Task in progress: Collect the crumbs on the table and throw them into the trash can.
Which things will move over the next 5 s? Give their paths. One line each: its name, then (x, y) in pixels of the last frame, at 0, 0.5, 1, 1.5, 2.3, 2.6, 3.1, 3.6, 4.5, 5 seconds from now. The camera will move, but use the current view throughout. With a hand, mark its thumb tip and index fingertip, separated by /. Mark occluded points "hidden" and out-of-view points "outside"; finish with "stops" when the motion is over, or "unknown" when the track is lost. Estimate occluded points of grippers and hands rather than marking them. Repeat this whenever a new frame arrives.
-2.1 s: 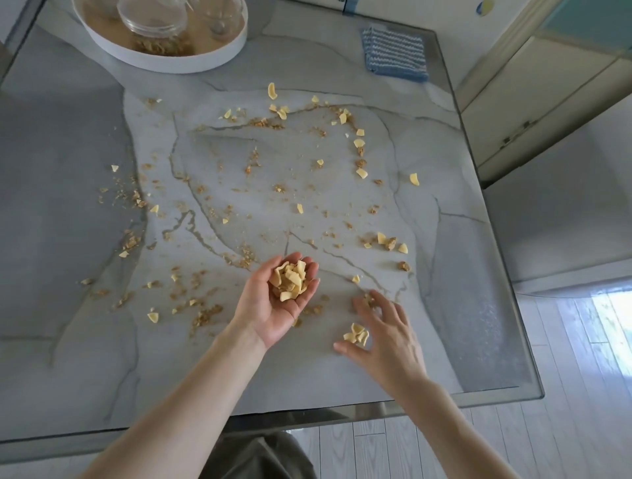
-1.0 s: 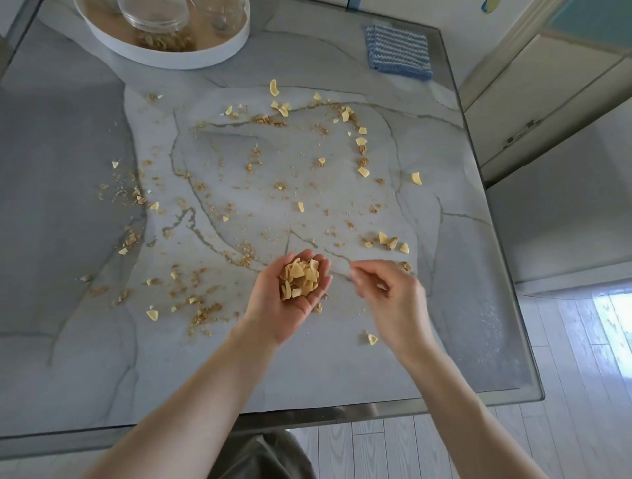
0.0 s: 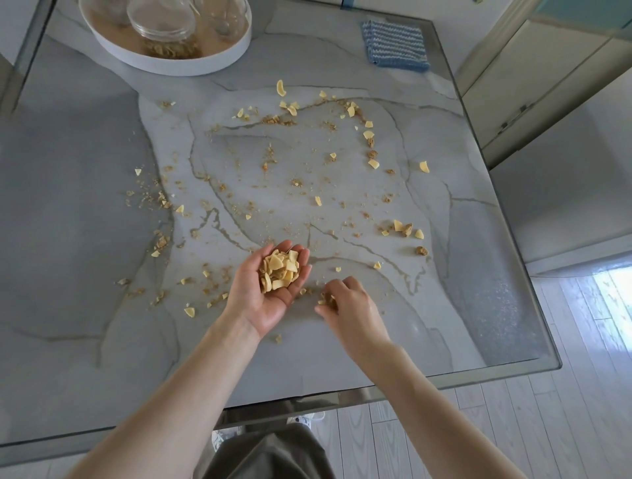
handful of yellow snack crumbs: (278, 270) (263, 280) (311, 273) (352, 236) (369, 235) (355, 234) (352, 244) (337, 240) (442, 237) (558, 255)
left hand: (276, 244)/(294, 245) (262, 252)/(279, 254) (309, 246)/(325, 249) (341, 214)/(361, 213) (357, 215)/(380, 212) (343, 213)/(363, 210) (344, 218)/(364, 215) (325, 217)/(343, 215) (431, 211)/(450, 213) (546, 238)/(572, 236)
right hand: (318, 300)/(326, 290) (330, 289)/(330, 292) (349, 247)/(340, 246) (397, 227)/(392, 224) (415, 243)/(413, 223) (419, 240)/(412, 236) (368, 221)/(367, 224) (372, 263)/(374, 259) (483, 202)/(470, 203) (574, 228)/(558, 229)

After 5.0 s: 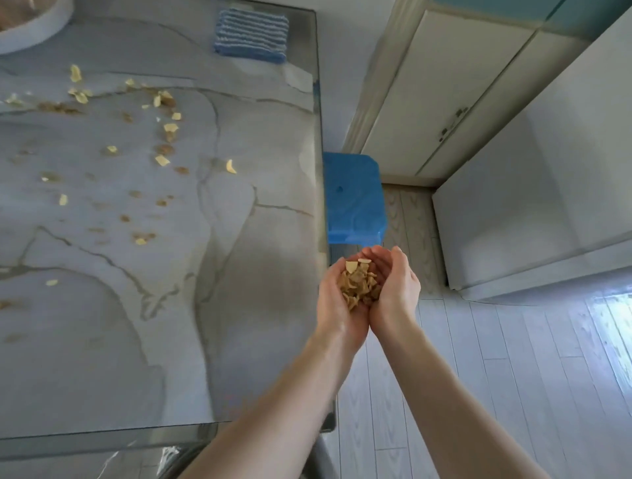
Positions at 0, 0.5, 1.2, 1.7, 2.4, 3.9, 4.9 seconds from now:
handful of yellow snack crumbs: (360, 282) (366, 311) hidden hidden hidden hidden hidden
handful of yellow snack crumbs: (160, 101) (160, 101) (160, 101) (160, 101) (160, 101) (138, 198) (78, 219)
left hand: (350, 261)/(370, 260) (352, 298)/(370, 289) (337, 288)/(348, 284) (363, 263)/(375, 265) (192, 193)/(215, 191) (92, 164)/(119, 162) (18, 185)/(47, 178)
right hand: (387, 250)/(365, 251) (378, 282)/(365, 292) (374, 270)/(362, 278) (386, 265)/(375, 272) (265, 178)/(262, 183) (80, 151)/(91, 149) (29, 173)/(31, 176)

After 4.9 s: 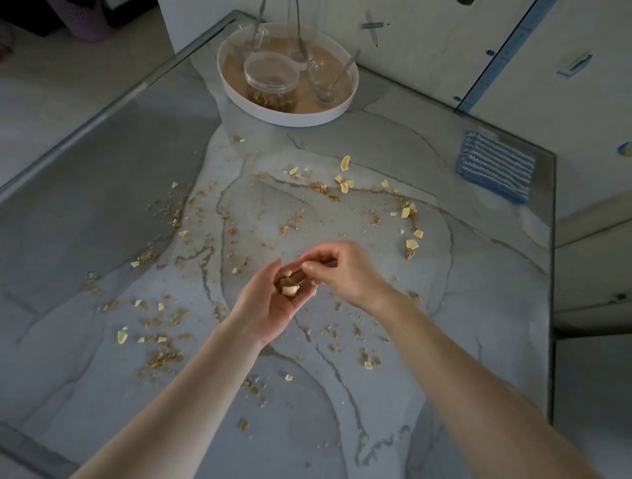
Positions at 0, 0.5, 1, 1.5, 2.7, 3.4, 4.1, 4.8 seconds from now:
handful of yellow snack crumbs: (289, 287) (273, 288) (306, 293) (326, 301) (362, 262) (368, 273) (364, 249) (365, 243)
left hand: (280, 260)/(307, 265) (266, 262)/(289, 269) (306, 270)/(328, 277) (331, 278)/(352, 287) (375, 242)/(393, 246) (382, 249)/(403, 253) (375, 225)/(399, 226) (379, 219)/(398, 222)
right hand: (303, 263)/(299, 261) (322, 280)/(319, 278) (361, 330)/(368, 332) (377, 343)/(375, 346) (410, 242)/(408, 242) (410, 298)/(412, 292) (401, 223)/(405, 200) (397, 213)/(394, 207)

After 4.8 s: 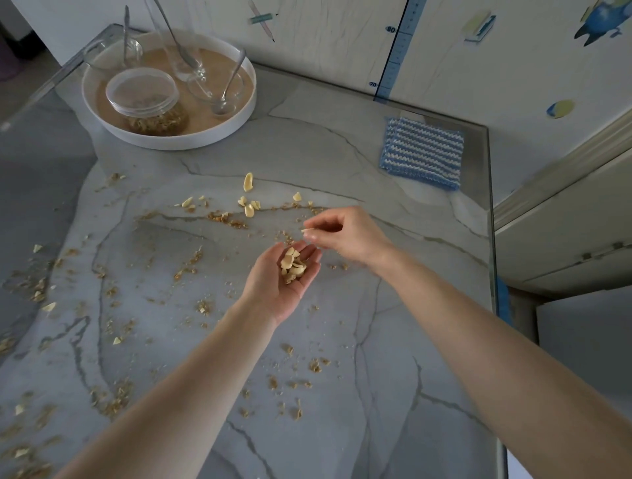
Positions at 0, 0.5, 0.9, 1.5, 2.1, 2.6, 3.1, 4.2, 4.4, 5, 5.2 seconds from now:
handful of yellow snack crumbs: (291, 266) (289, 264) (278, 264) (192, 232) (172, 228) (192, 231) (159, 227) (140, 231) (144, 234) (202, 235) (218, 232)
left hand: (288, 243)/(310, 242) (285, 240)/(305, 241) (273, 240)/(296, 239) (195, 208)/(209, 209) (177, 205)/(187, 206) (196, 207)/(213, 206) (162, 205)/(172, 203) (139, 208)/(155, 206) (144, 211)/(157, 208) (202, 211)/(222, 210) (220, 210)/(233, 210)
right hand: (301, 235)/(301, 226) (335, 270)/(340, 258) (306, 237)/(305, 243) (239, 186)/(248, 161) (241, 214)/(243, 211) (186, 189)/(191, 187) (219, 226)/(235, 208) (183, 208)/(178, 200) (206, 222)/(203, 214) (195, 206)/(196, 201) (286, 188)/(288, 181)

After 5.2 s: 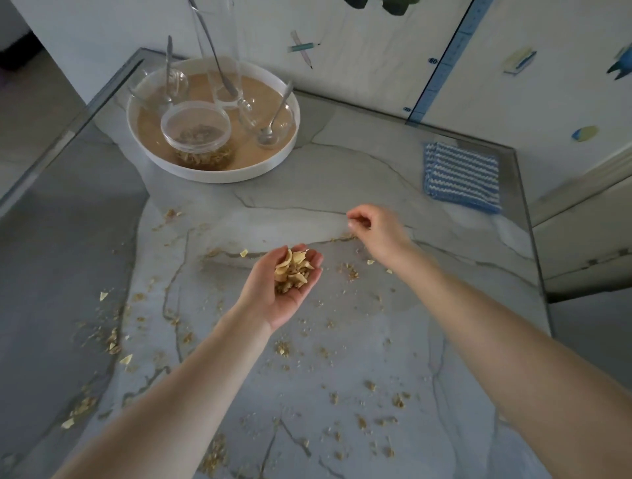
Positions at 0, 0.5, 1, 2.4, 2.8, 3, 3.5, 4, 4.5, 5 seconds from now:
handful of yellow snack crumbs: (292, 271) (296, 271) (289, 276) outside outside outside outside hidden hidden hidden
left hand: (291, 247)/(308, 249) (293, 249)/(312, 250) (286, 253)/(305, 253) outside outside outside outside outside outside outside
right hand: (349, 221)/(347, 213) (354, 229)/(348, 226) (341, 231)/(345, 235) outside outside outside outside outside outside outside

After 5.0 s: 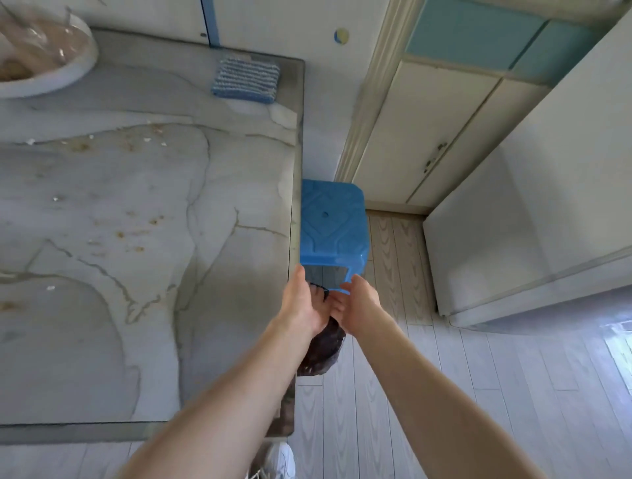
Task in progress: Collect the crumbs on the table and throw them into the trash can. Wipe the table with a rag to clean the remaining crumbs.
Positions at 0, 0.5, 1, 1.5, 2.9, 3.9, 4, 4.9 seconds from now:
blue and white striped rag: (246, 80) (246, 80) (246, 80) (246, 80) (207, 113) outside outside outside
left hand: (307, 265)/(328, 266) (166, 184)/(196, 202) (74, 66)/(105, 80) (170, 53)/(172, 49) (182, 145)/(189, 125) outside outside outside
right hand: (346, 280)/(335, 282) (286, 242)/(276, 243) (178, 133)/(167, 125) (217, 85)/(214, 84) (209, 125)/(205, 127) outside outside outside

